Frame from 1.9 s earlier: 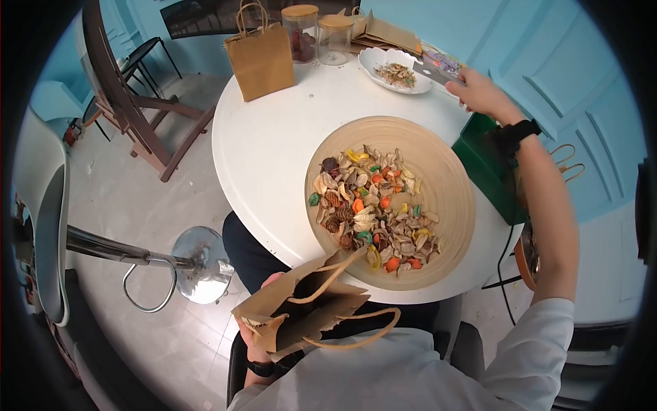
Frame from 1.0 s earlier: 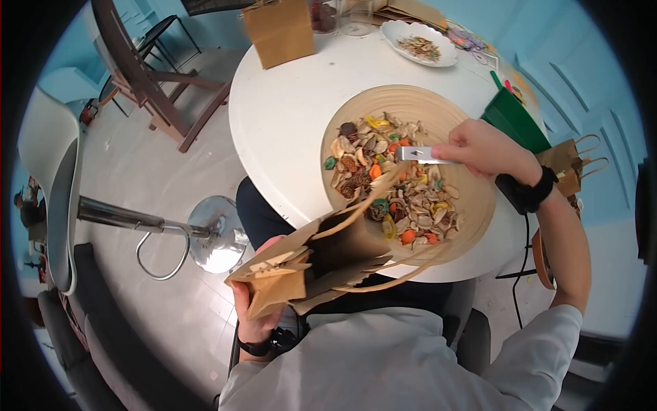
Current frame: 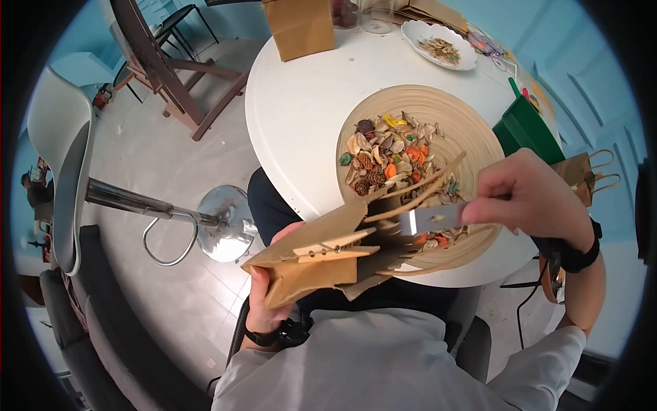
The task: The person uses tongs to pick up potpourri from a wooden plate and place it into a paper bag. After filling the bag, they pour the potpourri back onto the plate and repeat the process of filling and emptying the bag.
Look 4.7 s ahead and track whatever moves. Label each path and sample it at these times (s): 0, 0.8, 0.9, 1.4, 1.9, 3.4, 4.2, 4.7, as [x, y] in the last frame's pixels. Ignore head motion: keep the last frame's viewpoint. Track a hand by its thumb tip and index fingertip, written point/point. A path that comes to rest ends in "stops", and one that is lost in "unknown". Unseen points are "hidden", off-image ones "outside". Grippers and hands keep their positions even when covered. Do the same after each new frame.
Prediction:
brown paper bag with jagged rim: [328, 255] [324, 250] [324, 250] [323, 250] [328, 252] [317, 245] [320, 242] [315, 247]
metal tongs: [452, 216] [490, 168] [476, 176] [458, 179] [452, 202] [419, 144] [458, 145] [414, 204]
left hand: [247, 266]/[299, 230] [239, 266]/[287, 235] unknown
right hand: [464, 215]/[493, 219] [495, 159]/[527, 189] [483, 166]/[515, 194] [466, 175]/[502, 196] [462, 191]/[507, 211] [425, 136]/[470, 141] [462, 135]/[501, 160] [424, 196]/[490, 186]

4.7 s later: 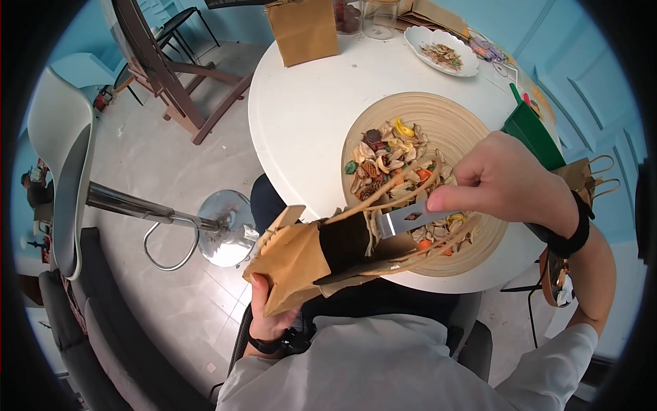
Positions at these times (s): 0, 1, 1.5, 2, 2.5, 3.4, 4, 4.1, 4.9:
metal tongs: [421, 214] [453, 116] [435, 149] [446, 152] [467, 142] [434, 132] [423, 142] [423, 141] [473, 53]
left hand: [242, 278]/[280, 246] [241, 273]/[291, 239] [238, 265]/[284, 232] [235, 265]/[285, 226] [245, 264]/[289, 227] [235, 265]/[286, 227] [229, 273]/[281, 225] [231, 264]/[283, 229] [230, 268]/[279, 232]
right hand: [432, 206]/[495, 196] [462, 114]/[488, 133] [440, 162]/[460, 148] [454, 161]/[472, 155] [481, 157]/[498, 160] [442, 136]/[468, 156] [427, 149]/[458, 164] [429, 150]/[456, 164] [475, 57]/[493, 76]

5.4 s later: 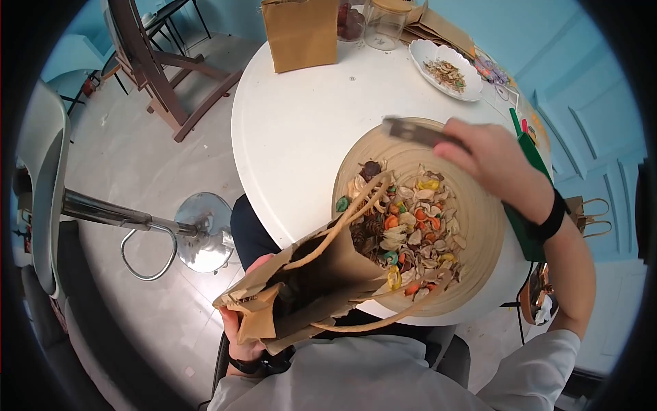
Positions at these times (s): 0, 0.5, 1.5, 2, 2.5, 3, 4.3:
brown paper bag with jagged rim: [298, 288] [299, 289] [299, 288] [298, 287] [300, 287] hidden [314, 293]
metal tongs: [426, 136] [427, 162] [432, 153] [483, 81] [480, 175] [456, 185] [461, 239]
right hand: [440, 147]/[455, 143] [443, 176]/[459, 167] [442, 166]/[459, 170] [486, 87]/[498, 106] [489, 161]/[512, 193] [466, 181]/[487, 192] [471, 247]/[497, 232]

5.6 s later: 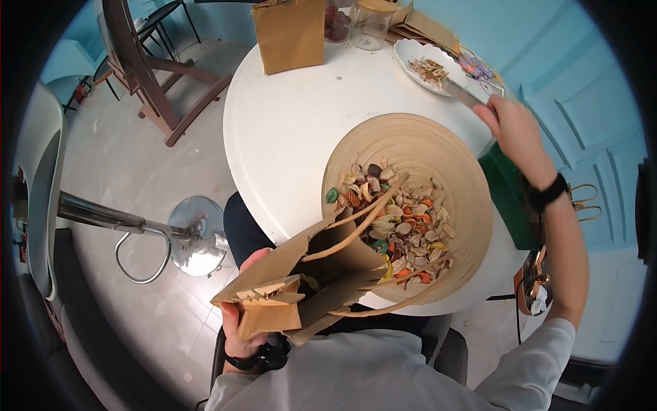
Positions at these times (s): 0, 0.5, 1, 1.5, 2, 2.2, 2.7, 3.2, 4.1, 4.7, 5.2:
metal tongs: [467, 98] [484, 119] [450, 186] [431, 202] [451, 191] [441, 229] [453, 161] [411, 187] [454, 170] [408, 172] [441, 177]
left hand: [219, 306]/[259, 251] [214, 302]/[246, 257] [216, 303]/[241, 262] [215, 302]/[247, 257] [222, 304]/[260, 253] [231, 305]/[268, 248] [225, 305]/[260, 251] unknown
right hand: [475, 111]/[492, 114] [496, 120]/[508, 143] [460, 181]/[483, 196] [441, 201]/[467, 211] [464, 190]/[488, 204] [459, 224]/[479, 222] [464, 152]/[481, 165] [422, 181]/[454, 187] [462, 163]/[490, 179] [415, 165]/[454, 178] [447, 171]/[480, 185]

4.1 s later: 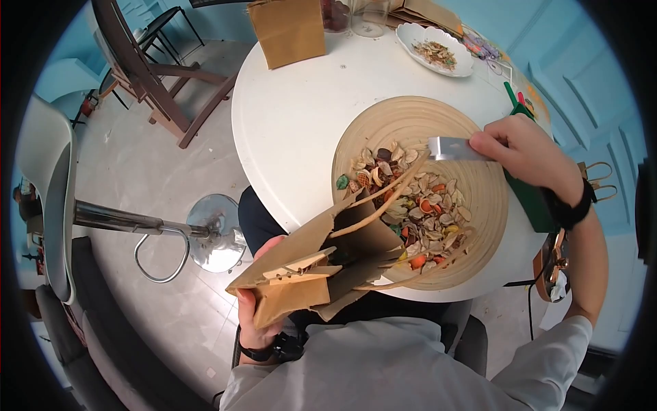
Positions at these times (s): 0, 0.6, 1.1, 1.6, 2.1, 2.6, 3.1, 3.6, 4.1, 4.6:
metal tongs: [464, 150] [418, 155] [452, 158] [461, 151] [427, 171] [432, 167] [445, 215] [449, 142] [436, 155] [449, 158]
right hand: [471, 142]/[502, 158] [424, 147]/[466, 159] [457, 151]/[492, 165] [469, 148]/[501, 163] [434, 171]/[473, 178] [439, 164]/[476, 178] [458, 218]/[495, 212] [462, 149]/[485, 155] [444, 167]/[465, 153] [458, 170]/[478, 160]

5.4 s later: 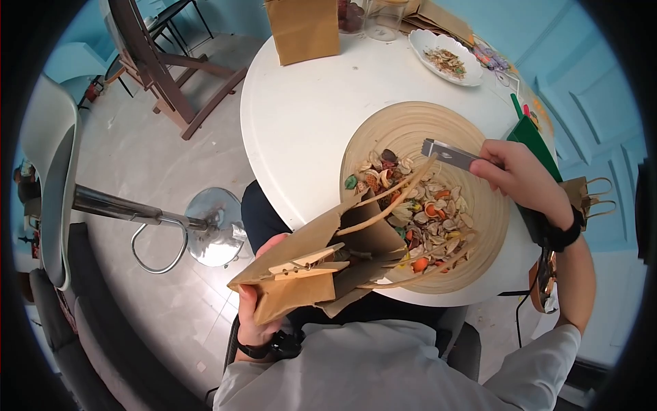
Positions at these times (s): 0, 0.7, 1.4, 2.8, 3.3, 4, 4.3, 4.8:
brown paper bag with jagged rim: [318, 259] hidden hidden [317, 271] [328, 272] [346, 274] [348, 277] [342, 274]
metal tongs: [460, 158] [448, 159] [442, 163] [509, 194] [459, 207] [475, 230] [444, 245] [466, 235]
right hand: [473, 169]/[489, 179] [459, 162]/[479, 179] [450, 166]/[471, 180] [519, 187]/[537, 206] [467, 207]/[497, 215] [487, 229]/[519, 237] [458, 252]/[493, 234] [493, 243]/[514, 230]

